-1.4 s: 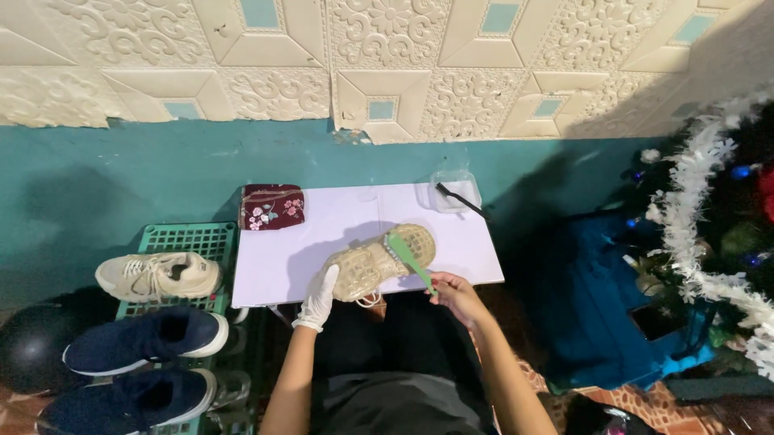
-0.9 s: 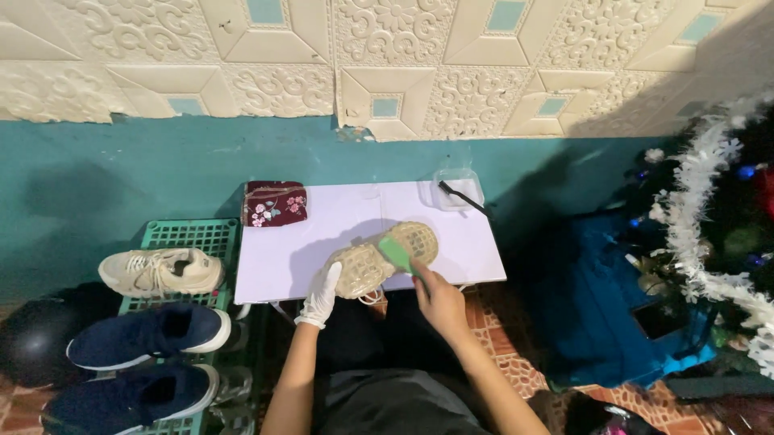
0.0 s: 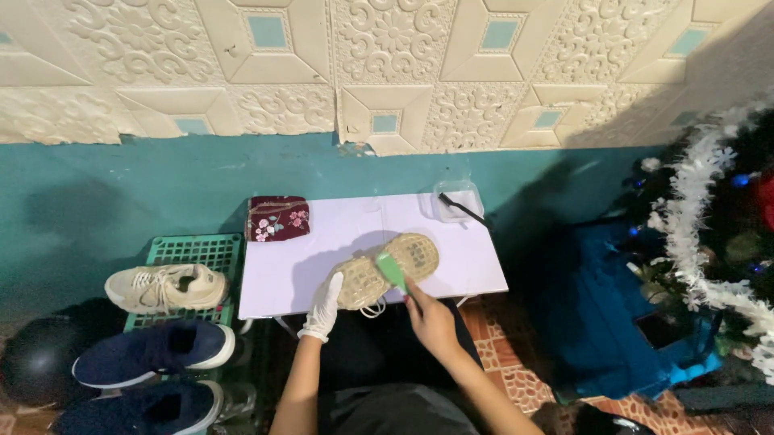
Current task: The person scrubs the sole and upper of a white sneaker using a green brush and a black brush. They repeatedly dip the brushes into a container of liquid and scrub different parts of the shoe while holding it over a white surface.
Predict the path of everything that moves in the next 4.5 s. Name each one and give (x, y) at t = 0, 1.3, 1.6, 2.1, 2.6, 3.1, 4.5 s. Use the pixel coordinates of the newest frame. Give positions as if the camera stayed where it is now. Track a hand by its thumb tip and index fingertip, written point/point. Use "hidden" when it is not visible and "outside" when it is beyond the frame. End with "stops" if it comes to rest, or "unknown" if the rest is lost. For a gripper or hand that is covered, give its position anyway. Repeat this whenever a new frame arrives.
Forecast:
green scrub brush: (397, 277) (400, 292) (376, 315) (390, 309) (383, 301) (373, 320) (374, 326)
left hand: (346, 267)/(343, 266) (340, 286)/(333, 263) (366, 309)/(343, 282) (361, 322)/(344, 279) (382, 322)/(349, 278) (378, 320)/(348, 278) (382, 315)/(349, 279)
right hand: (408, 301)/(407, 282) (402, 318)/(395, 324) (388, 339)/(391, 333) (401, 334)/(399, 317) (397, 325)/(398, 311) (388, 333)/(388, 318) (392, 336)/(393, 324)

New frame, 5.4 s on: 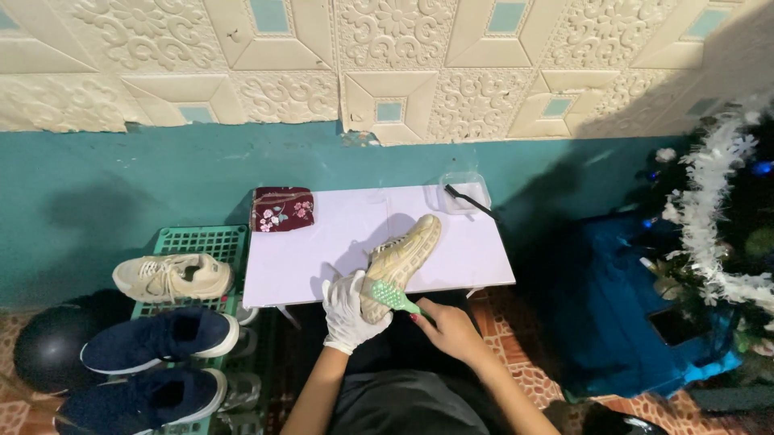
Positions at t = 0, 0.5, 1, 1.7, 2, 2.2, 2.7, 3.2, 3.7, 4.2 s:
green scrub brush: (395, 300) (407, 299) (440, 269) (446, 266) (437, 275) (421, 296) (433, 283) (430, 280) (400, 318) (434, 272)
left hand: (390, 313)/(360, 272) (392, 316)/(359, 268) (392, 319)/(376, 280) (383, 316)/(367, 277) stops
right hand: (414, 317)/(419, 319) (421, 311)/(421, 315) (444, 288)/(442, 291) (449, 285)/(448, 299) (443, 290)/(443, 301) (432, 313)/(438, 326) (442, 297)/(443, 309) (438, 298)/(436, 315) (418, 332)/(422, 328) (452, 294)/(451, 276)

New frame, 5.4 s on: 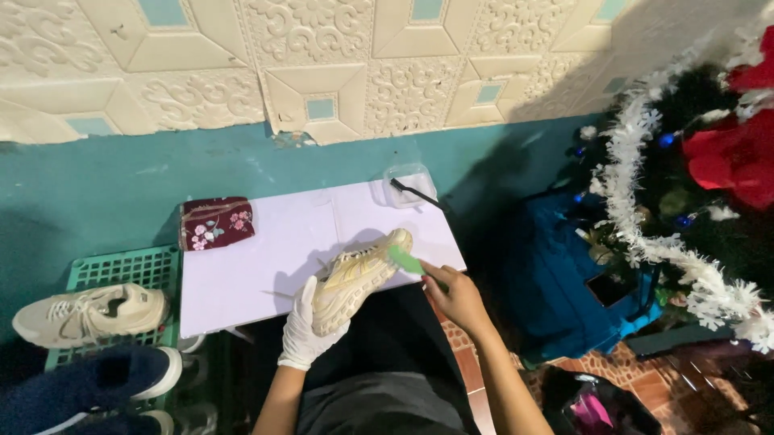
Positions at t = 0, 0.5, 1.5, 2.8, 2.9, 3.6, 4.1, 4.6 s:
green scrub brush: (410, 263) (422, 248) (414, 235) (360, 285) (342, 305) (364, 294) (353, 304) (349, 300)
right hand: (426, 279)/(418, 260) (436, 262)/(433, 249) (423, 242)/(421, 233) (374, 303)/(371, 282) (359, 319)/(354, 296) (383, 309)/(379, 290) (373, 319)/(366, 297) (364, 319)/(363, 298)

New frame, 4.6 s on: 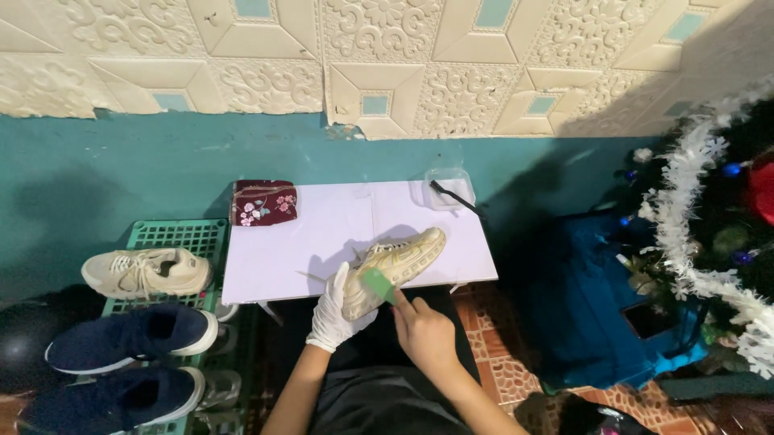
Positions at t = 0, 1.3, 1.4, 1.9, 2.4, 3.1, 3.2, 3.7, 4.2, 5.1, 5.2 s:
green scrub brush: (383, 289) (392, 286) (384, 302) (377, 306) (377, 304) (378, 300) (375, 321) (387, 295) (386, 292) (400, 306) (401, 296)
left hand: (376, 313)/(342, 265) (377, 311)/(349, 273) (376, 312)/(348, 274) (376, 308)/(353, 279) stops
right hand: (396, 309)/(397, 289) (405, 306)/(403, 292) (402, 317)/(398, 306) (403, 315)/(404, 319) (400, 314)/(403, 317) (400, 307)/(399, 317) (395, 317)/(397, 329) (415, 288)/(409, 301) (404, 306)/(399, 296) (420, 314)/(412, 312) (426, 302)/(418, 312)

